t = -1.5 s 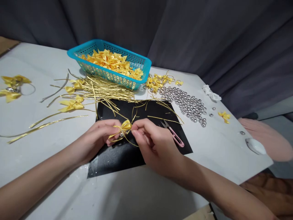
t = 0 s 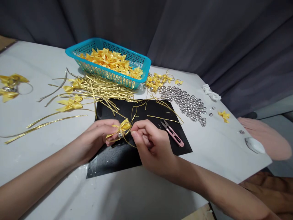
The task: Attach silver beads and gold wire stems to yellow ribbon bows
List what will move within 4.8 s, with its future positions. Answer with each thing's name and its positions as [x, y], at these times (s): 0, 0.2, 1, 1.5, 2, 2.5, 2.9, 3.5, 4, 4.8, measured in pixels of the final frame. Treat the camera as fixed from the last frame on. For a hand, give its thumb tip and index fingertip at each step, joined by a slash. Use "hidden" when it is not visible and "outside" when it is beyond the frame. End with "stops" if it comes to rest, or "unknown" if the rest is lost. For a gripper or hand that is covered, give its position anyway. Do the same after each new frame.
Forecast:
left hand: [119, 130]/[110, 141] [120, 130]/[111, 141] [120, 131]/[110, 140] [122, 132]/[109, 142] [122, 133]/[111, 142] [121, 131]/[110, 142] [121, 133]/[111, 142] [120, 133]/[109, 143] [119, 134]/[109, 143] [118, 136]/[107, 143]
right hand: [133, 134]/[132, 136] [132, 133]/[132, 135] [131, 135]/[130, 137] [128, 135]/[129, 137] [129, 134]/[129, 136] [129, 134]/[130, 137] [128, 136]/[128, 137] [131, 133]/[128, 137] [133, 133]/[126, 137] [132, 134]/[128, 139]

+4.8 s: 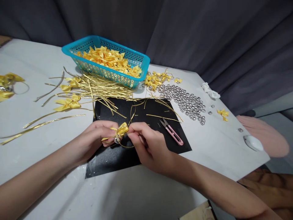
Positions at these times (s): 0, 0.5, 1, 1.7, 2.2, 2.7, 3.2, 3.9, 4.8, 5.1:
left hand: [116, 135]/[106, 143] [119, 133]/[107, 143] [121, 134]/[110, 144] [123, 134]/[112, 143] [122, 134]/[115, 144] [124, 132]/[113, 144] [122, 131]/[109, 141] [121, 129]/[110, 140] [122, 131]/[110, 141] [122, 131]/[111, 142]
right hand: [131, 134]/[127, 138] [129, 135]/[125, 139] [127, 136]/[127, 138] [129, 136]/[125, 140] [130, 138]/[120, 129] [126, 135]/[122, 135] [126, 137]/[120, 128] [131, 134]/[130, 128] [134, 141]/[131, 145] [134, 139]/[130, 144]

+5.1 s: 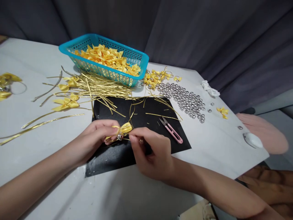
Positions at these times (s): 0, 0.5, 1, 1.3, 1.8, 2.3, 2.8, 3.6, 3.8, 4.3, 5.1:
left hand: [121, 130]/[110, 141] [121, 131]/[110, 142] [120, 132]/[109, 142] [122, 132]/[110, 142] [120, 133]/[110, 142] [121, 133]/[113, 142] [121, 133]/[111, 143] [123, 133]/[113, 144] [124, 135]/[114, 146] [124, 136]/[116, 147] [124, 133]/[116, 144]
right hand: [133, 138]/[129, 143] [132, 138]/[129, 143] [131, 138]/[128, 141] [131, 137]/[123, 140] [130, 137]/[121, 140] [129, 134]/[122, 139] [126, 136]/[122, 140] [128, 136]/[122, 140] [128, 136]/[121, 140] [128, 137]/[124, 139] [130, 130]/[127, 136]

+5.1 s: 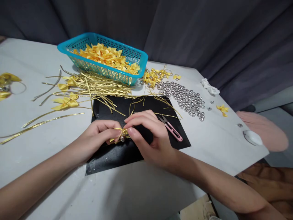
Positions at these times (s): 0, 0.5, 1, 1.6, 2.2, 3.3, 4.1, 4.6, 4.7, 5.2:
yellow ribbon bow with silver bead and gold wire: [123, 134] [121, 132] [126, 134] [126, 133] stops
left hand: [124, 131]/[116, 142] [121, 130]/[113, 141] [124, 131]/[114, 143] [124, 130]/[114, 142] [126, 129]/[116, 141] [124, 131]/[121, 143] stops
right hand: [129, 127]/[127, 134] [122, 123]/[125, 133] [137, 78]/[139, 94] [165, 60]/[165, 84] [162, 75]/[165, 91] [137, 134]/[132, 141] [137, 138]/[132, 144] [135, 140]/[131, 148] [135, 140]/[131, 147] [138, 139]/[131, 145]

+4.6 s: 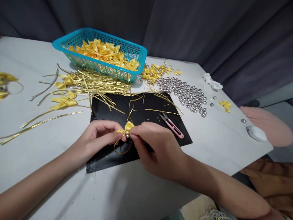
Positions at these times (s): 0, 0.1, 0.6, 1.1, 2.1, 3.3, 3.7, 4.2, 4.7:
yellow ribbon bow with silver bead and gold wire: [127, 130] [127, 130] [126, 129] [126, 129] [126, 129] [128, 131] [131, 133] [124, 122] [125, 123]
left hand: [124, 133]/[122, 142] [124, 132]/[122, 143] [123, 131]/[122, 142] [123, 130]/[121, 142] [122, 130]/[122, 141] [125, 135]/[120, 149] [130, 136]/[124, 150] [125, 127]/[124, 137] [126, 128]/[125, 139]
right hand: [134, 138]/[130, 146] [134, 138]/[130, 145] [137, 137]/[130, 143] [133, 138]/[128, 145] [134, 139]/[128, 147] [136, 145]/[125, 141] [136, 145]/[124, 140] [133, 132]/[124, 130] [134, 134]/[125, 131]

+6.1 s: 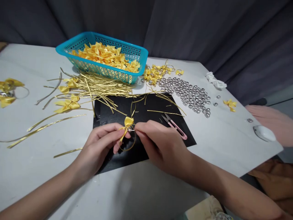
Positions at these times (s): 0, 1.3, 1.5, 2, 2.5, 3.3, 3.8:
yellow ribbon bow with silver bead and gold wire: [128, 125] [129, 129] [128, 129] [130, 128] [132, 132] [127, 127] [124, 124]
left hand: [129, 131]/[130, 140] [130, 134]/[129, 142] [130, 134]/[128, 143] [129, 134]/[124, 146] [134, 137]/[126, 153] [125, 132]/[124, 143] [122, 128]/[122, 138]
right hand: [142, 134]/[135, 138] [140, 139]/[132, 142] [137, 139]/[130, 141] [135, 140]/[131, 143] [136, 143]/[132, 147] [135, 136]/[129, 139] [132, 136]/[132, 136]

